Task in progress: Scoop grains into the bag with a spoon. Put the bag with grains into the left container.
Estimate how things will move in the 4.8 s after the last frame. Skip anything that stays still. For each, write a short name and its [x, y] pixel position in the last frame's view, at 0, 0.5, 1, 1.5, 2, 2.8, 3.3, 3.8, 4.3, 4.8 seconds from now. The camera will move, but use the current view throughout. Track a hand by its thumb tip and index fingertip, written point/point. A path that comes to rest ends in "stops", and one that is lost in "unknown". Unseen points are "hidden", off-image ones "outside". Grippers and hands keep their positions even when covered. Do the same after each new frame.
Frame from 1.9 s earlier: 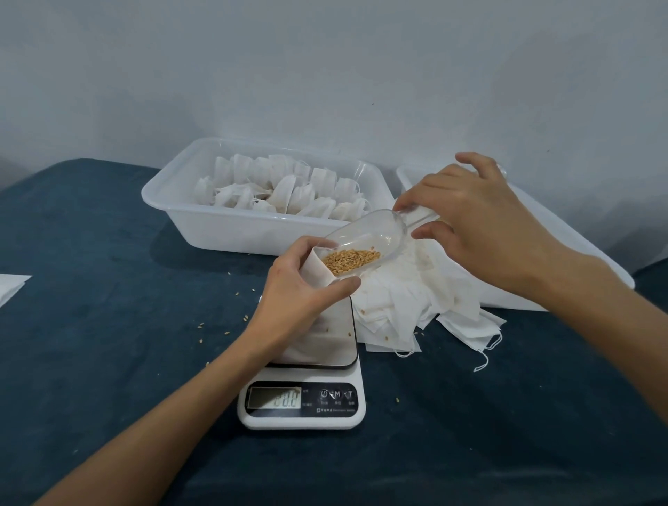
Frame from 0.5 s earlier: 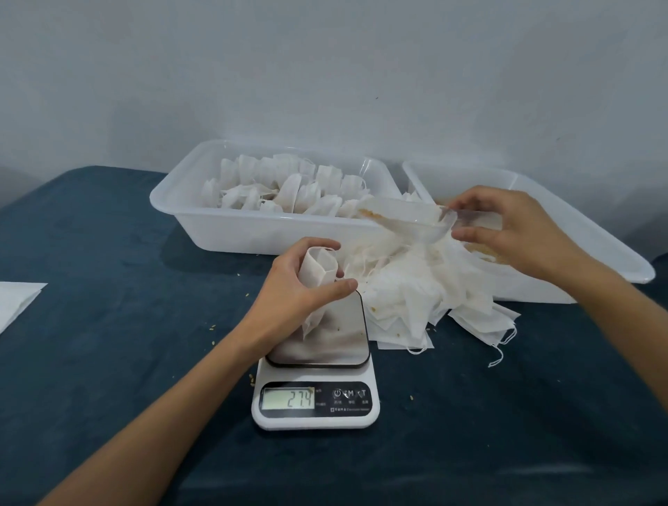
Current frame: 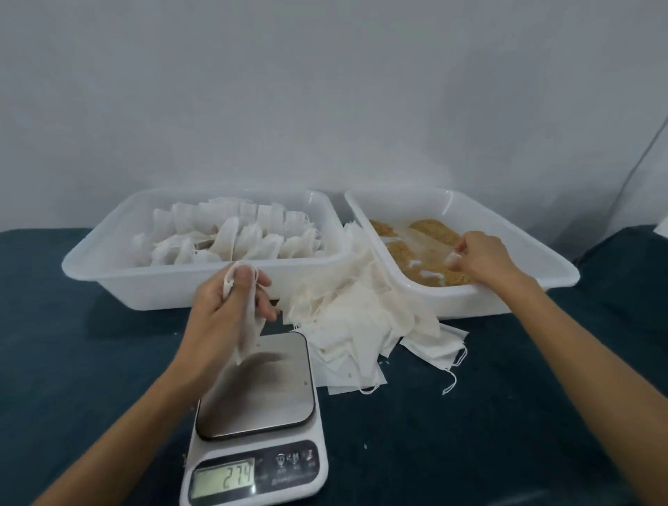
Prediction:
clear plastic scoop: [433, 250] [426, 270] [412, 262] [414, 263] [413, 263] [414, 263] [428, 274] stops
white drawstring bag: [246, 311] [244, 219] [293, 213] [276, 218] stops
white drawstring bag: hidden hidden hidden hidden [351, 242] [347, 213] [303, 277] [283, 296] [299, 282] [285, 309]
left hand: [244, 264]/[267, 288] [242, 179]/[260, 197] [290, 189]/[298, 207] [310, 191]/[303, 184] [349, 223]/[351, 226] [331, 183]/[335, 189] [284, 264]/[287, 275] [256, 287]/[257, 284] [295, 310]/[290, 305] [279, 301]/[282, 308]
right hand: [451, 266]/[460, 257] [443, 283]/[445, 274] [420, 239]/[423, 231] [420, 236]/[423, 232] [423, 238]/[424, 233] [423, 236]/[425, 231] [305, 259]/[287, 255] [310, 278]/[309, 289] [290, 297]/[308, 307] [282, 307]/[292, 301]

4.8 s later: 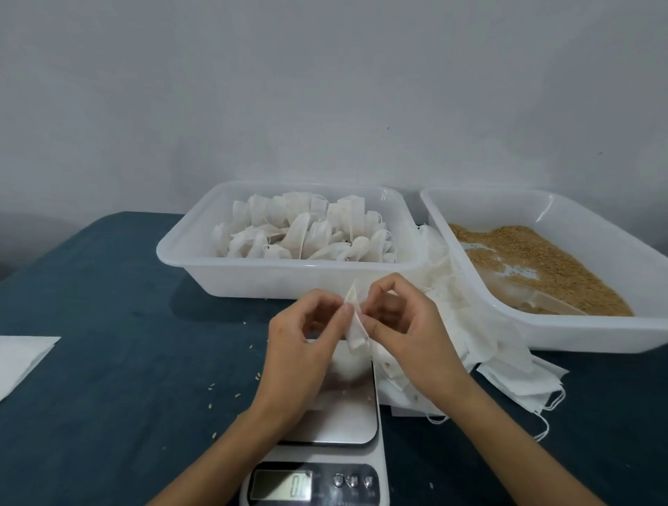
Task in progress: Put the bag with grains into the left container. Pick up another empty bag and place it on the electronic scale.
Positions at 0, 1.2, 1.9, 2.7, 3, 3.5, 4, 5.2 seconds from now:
clear plastic scoop: [522, 295] [522, 295] [522, 295] [522, 295] [522, 295] [522, 295] [522, 295] [565, 258]
white drawstring bag: [355, 318] [350, 304] [355, 299] [350, 303] [352, 303] [359, 312] [358, 341] [338, 323]
left hand: [349, 308]/[352, 316] [339, 303]/[344, 291] [322, 287]/[329, 298] [313, 284]/[327, 295] [313, 282]/[329, 289] [380, 337]/[348, 262] [389, 356]/[377, 306] [380, 343]/[363, 308]
right hand: [353, 315]/[364, 311] [382, 285]/[382, 299] [370, 299]/[362, 306] [372, 307]/[380, 330] [371, 306]/[364, 321] [383, 291]/[392, 321] [371, 279]/[349, 343] [592, 264]/[596, 264]

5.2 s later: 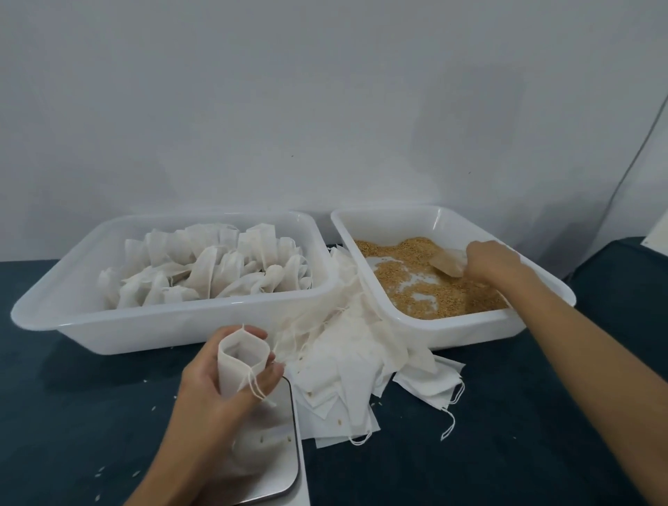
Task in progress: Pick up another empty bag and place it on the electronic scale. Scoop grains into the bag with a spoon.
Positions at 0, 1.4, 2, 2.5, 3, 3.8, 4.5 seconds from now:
clear plastic scoop: [454, 263] [383, 251] [336, 309] [334, 312] [326, 313] [318, 312] [319, 310]
left hand: [286, 381]/[270, 345] [286, 376]/[275, 351] [277, 366]/[261, 344] [285, 370]/[268, 346] [290, 378]/[272, 340] stops
right hand: [473, 266]/[475, 266] [402, 264]/[398, 259] [380, 312]/[355, 294] [379, 309]/[352, 293] [375, 304]/[345, 290] [373, 296]/[342, 282] [375, 289]/[344, 274]

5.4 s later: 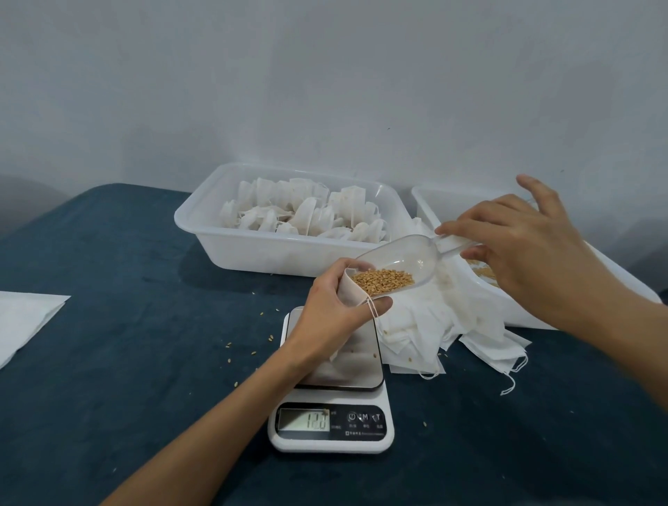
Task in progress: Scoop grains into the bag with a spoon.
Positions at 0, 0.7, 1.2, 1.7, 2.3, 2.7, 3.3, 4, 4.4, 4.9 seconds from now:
right hand: [475, 245]/[450, 228] [476, 244]/[452, 225] [475, 245]/[453, 228] [473, 241]/[453, 231] [475, 246]/[454, 228] [475, 244]/[453, 226] [475, 243]/[454, 227] [475, 240]/[454, 223] [476, 240]/[454, 223] [477, 231]/[456, 217]

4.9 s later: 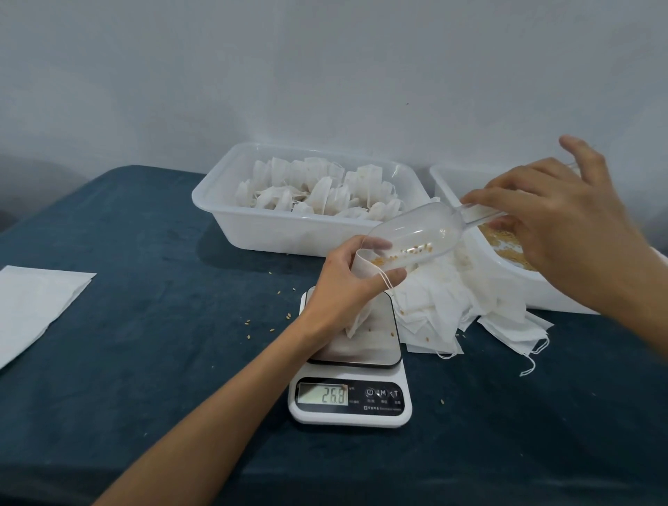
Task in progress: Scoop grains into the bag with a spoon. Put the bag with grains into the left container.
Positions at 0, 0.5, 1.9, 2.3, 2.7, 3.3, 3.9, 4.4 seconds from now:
clear plastic scoop: [430, 230] [433, 227] [513, 238] [503, 246] [506, 247] stops
white drawstring bag: [364, 274] [365, 274] [368, 277] [370, 278] [364, 287] [305, 151] [271, 175] [284, 164]
left hand: [401, 272]/[390, 249] [403, 271]/[391, 248] [398, 269]/[391, 246] [397, 272]/[391, 252] [367, 253]/[386, 265] [301, 123]/[321, 133] [266, 163]/[277, 172] [277, 174]/[299, 162]
right hand: [502, 207]/[481, 193] [508, 204]/[482, 191] [535, 257]/[544, 255] [530, 260]/[539, 257] [477, 195]/[467, 196] [449, 227]/[436, 229] [448, 231]/[435, 231] [452, 225]/[442, 227]

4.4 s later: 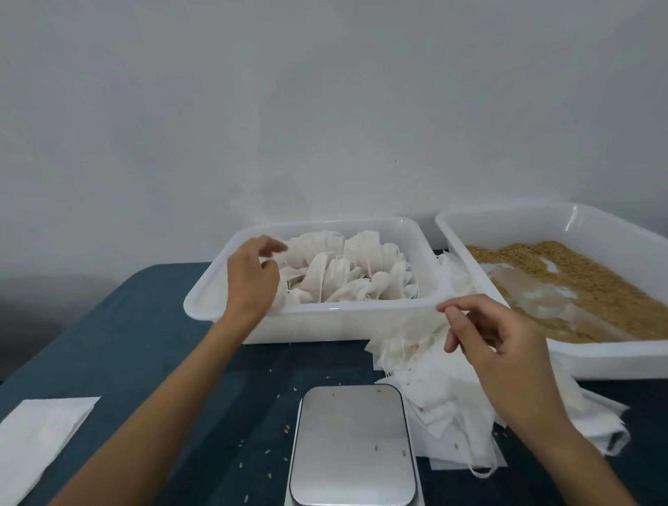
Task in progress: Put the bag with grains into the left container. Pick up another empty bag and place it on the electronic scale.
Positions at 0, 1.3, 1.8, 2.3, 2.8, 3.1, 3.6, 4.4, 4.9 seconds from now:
white drawstring bag: hidden [438, 344] [395, 359] [383, 370] [390, 357] [396, 352] [383, 357] [385, 353] [375, 352]
left hand: [263, 267]/[284, 250] [412, 358]/[418, 351] [373, 365]/[393, 341] [356, 351]/[373, 347] [366, 351]/[359, 342] [401, 366]/[392, 366] [382, 353]/[386, 360] [364, 343]/[366, 345] [354, 335]/[346, 359]
right hand: [449, 310]/[437, 313] [462, 308]/[451, 309] [428, 323]/[400, 335] [401, 362]/[394, 361] [402, 356]/[414, 361] [405, 355]/[401, 351] [393, 352]/[385, 350] [420, 333]/[425, 334] [404, 343]/[407, 351]

